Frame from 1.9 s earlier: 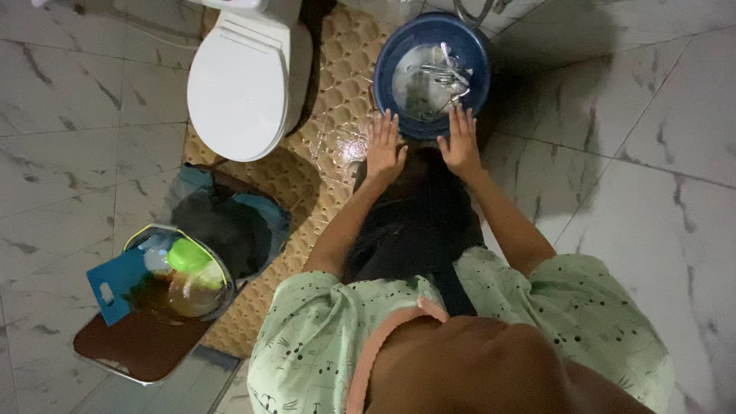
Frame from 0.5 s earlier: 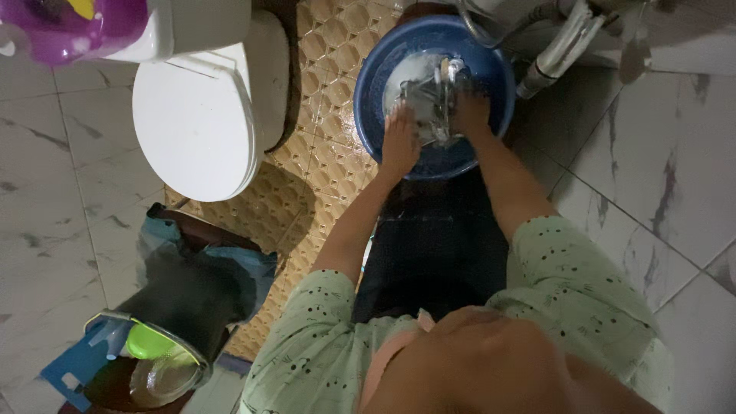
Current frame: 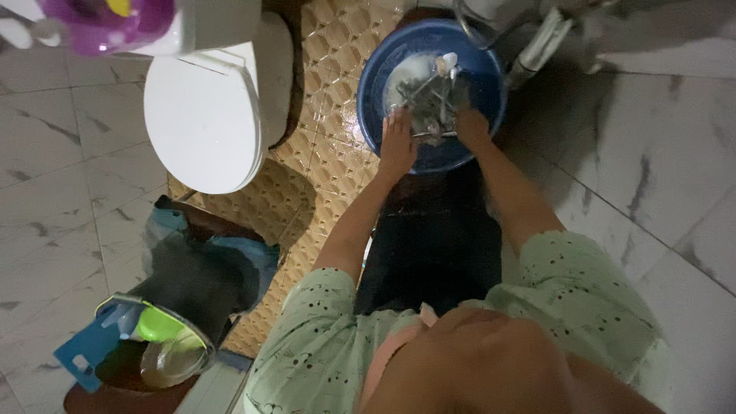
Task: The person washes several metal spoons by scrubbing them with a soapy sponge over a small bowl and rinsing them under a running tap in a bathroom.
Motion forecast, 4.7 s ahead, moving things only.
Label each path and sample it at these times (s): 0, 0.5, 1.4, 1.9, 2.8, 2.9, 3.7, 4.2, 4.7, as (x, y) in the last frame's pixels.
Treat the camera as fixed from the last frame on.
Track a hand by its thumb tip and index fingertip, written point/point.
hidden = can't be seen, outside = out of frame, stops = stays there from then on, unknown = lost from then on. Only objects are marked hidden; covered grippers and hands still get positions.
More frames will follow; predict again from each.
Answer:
bunch of metal spoons: (439, 98) (442, 143) (446, 180) (409, 168) (379, 149) (385, 138) (436, 99) (471, 96) (459, 101)
chrome tap handle: hidden (593, 8) (593, 8) (593, 8) (593, 8) (593, 8) (580, 44) (570, 22) (570, 19)
left hand: (413, 138)/(407, 110) (425, 152)/(427, 116) (445, 168)/(438, 154) (408, 153)/(403, 158) (368, 150)/(366, 141) (380, 144)/(381, 146) (438, 111)/(434, 108) (462, 111)/(471, 117) (454, 117)/(455, 122)
right hand: (452, 111)/(459, 113) (460, 140)/(460, 141) (455, 174)/(446, 160) (472, 133)/(449, 127) (483, 138)/(473, 142) (464, 150)/(459, 147) (562, 50)/(581, 39) (616, 13)/outside (473, 94)/(470, 96)

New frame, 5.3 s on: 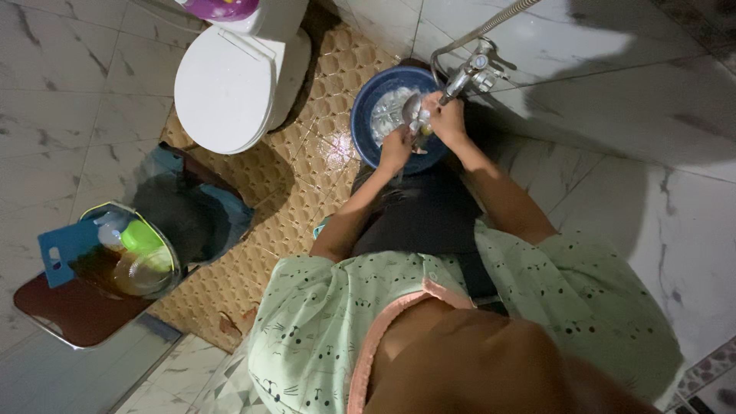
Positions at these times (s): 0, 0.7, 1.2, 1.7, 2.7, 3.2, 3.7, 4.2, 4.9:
left hand: (410, 132)/(412, 131) (411, 130)/(410, 130) (410, 124)/(409, 121) (407, 123)/(407, 117) (412, 121)/(409, 114) (412, 122)/(410, 115) (415, 122)/(411, 116) (421, 125)/(426, 129) (408, 117)/(410, 118)
right hand: (427, 98)/(427, 101) (432, 96)/(429, 108) (435, 108)/(428, 103) (423, 113)/(423, 103) (429, 114)/(432, 108) (429, 111)/(432, 107) (432, 110)/(434, 104) (434, 102)/(433, 98) (423, 116)/(426, 108)

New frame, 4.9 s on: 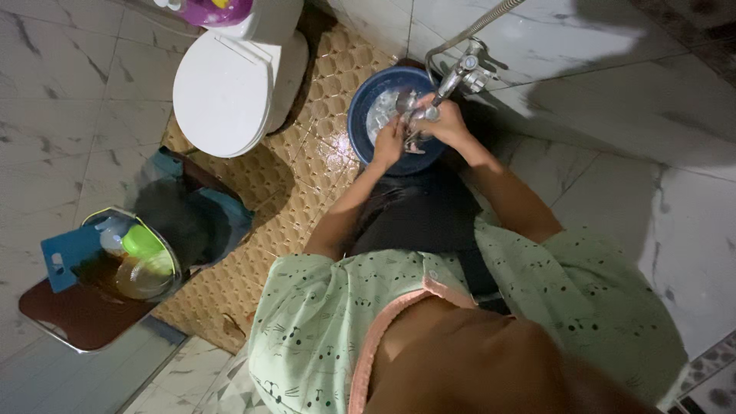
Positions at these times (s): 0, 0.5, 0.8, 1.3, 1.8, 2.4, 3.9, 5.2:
bunch of metal spoons: (407, 109) (424, 124) (422, 114) (428, 109) (386, 107) (233, 68) outside outside
yellow sponge: (220, 3) (220, 3) (220, 3) (220, 3) (220, 3) (220, 3) outside outside
left hand: (403, 119)/(405, 119) (419, 131)/(415, 139) (418, 128)/(412, 120) (421, 125)/(420, 120) (373, 121)/(371, 115) (233, 86)/(239, 86) (187, 12)/(193, 17) (197, 17)/(194, 20)
right hand: (418, 117)/(421, 109) (436, 105)/(437, 105) (457, 106)/(462, 100) (458, 116)/(470, 90) (399, 125)/(416, 100) (240, 66)/(236, 59) outside outside

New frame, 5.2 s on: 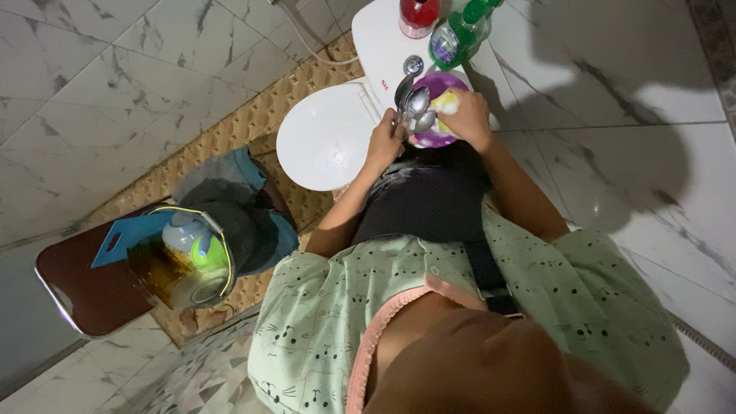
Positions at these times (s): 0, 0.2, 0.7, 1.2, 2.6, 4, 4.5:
yellow sponge: (446, 112) (450, 117) (443, 87) (451, 79) (451, 63) (435, 84) (431, 89)
left hand: (404, 124)/(398, 123) (403, 125)/(398, 122) (403, 124)/(398, 119) (403, 121)/(395, 110) (403, 111)/(406, 107) (405, 121)/(406, 115) (402, 112)/(401, 118)
right hand: (438, 112)/(443, 98) (435, 114)/(437, 106) (431, 99)/(440, 72) (432, 93)/(453, 67) (443, 73)/(453, 53) (426, 90)/(438, 66) (429, 99)/(436, 76)

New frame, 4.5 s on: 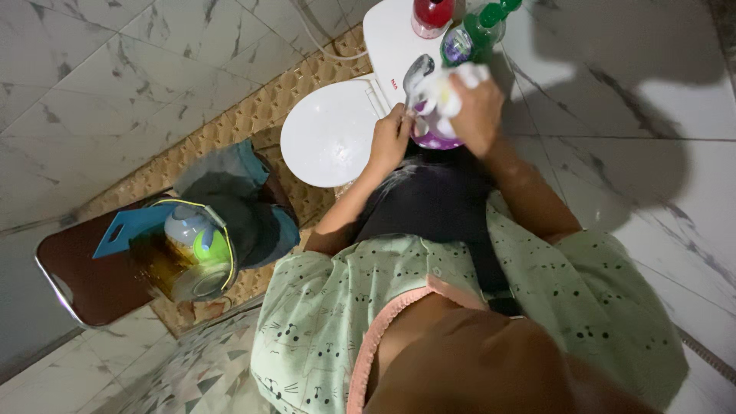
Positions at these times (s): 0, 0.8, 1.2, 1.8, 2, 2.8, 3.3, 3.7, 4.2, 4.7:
yellow sponge: (445, 93) (449, 122) stops
gray steel scourer: hidden hidden (444, 108) (449, 111) (444, 109) (439, 108) (456, 85) (436, 100) (459, 83) (446, 92)
left hand: (411, 114)/(410, 119) (410, 112)/(413, 120) (411, 111)/(414, 113) (409, 115)/(409, 112) (413, 115)/(412, 114) (417, 113)/(414, 105) (412, 112)/(405, 105) (411, 111)/(407, 102) (406, 108)/(402, 104) (409, 109)/(405, 108)
right hand: (439, 102)/(447, 79) (453, 114)/(443, 101) (430, 121)/(425, 109) (444, 113)/(443, 97) (440, 115)/(442, 96) (426, 112)/(431, 93) (441, 92)/(451, 69) (421, 110)/(422, 91) (439, 93)/(443, 72) (438, 91)/(438, 73)

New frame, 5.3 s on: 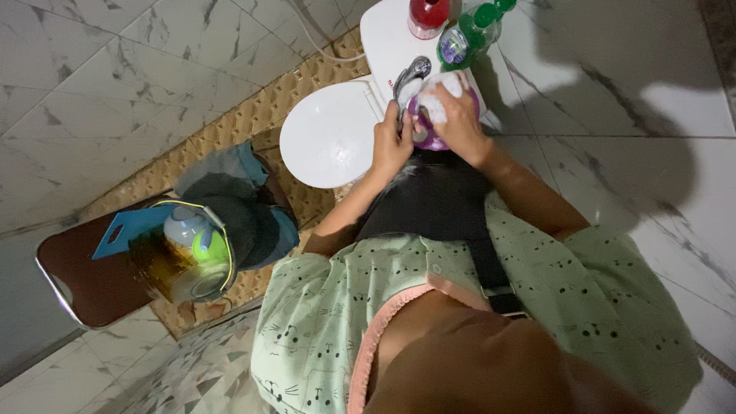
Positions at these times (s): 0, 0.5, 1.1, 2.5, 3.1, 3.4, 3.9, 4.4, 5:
bunch of metal spoons: (406, 94) (405, 94) (408, 96) (414, 98) (421, 103) (418, 110) (420, 104) (406, 89) (391, 85)
yellow sponge: (440, 124) (440, 124) (440, 124) (459, 95) (452, 78) (440, 91) (455, 82) (472, 79) (434, 122)
gray steel scourer: (438, 99) (431, 109) (451, 91) hidden hidden hidden hidden hidden hidden
left hand: (409, 114)/(405, 112) (408, 112)/(407, 108) (409, 113)/(403, 109) (403, 111)/(402, 111) (408, 124)/(413, 114) (406, 112)/(410, 105) (416, 116)/(408, 112) (403, 103)/(391, 88) (398, 83)/(410, 68)
right hand: (423, 110)/(420, 94) (424, 104)/(418, 93) (440, 93)/(442, 73) (452, 107)/(457, 85) (434, 86)/(443, 61) (441, 99)/(441, 80) (436, 85)/(444, 68) (470, 68)/(478, 46) (419, 126)/(427, 106)

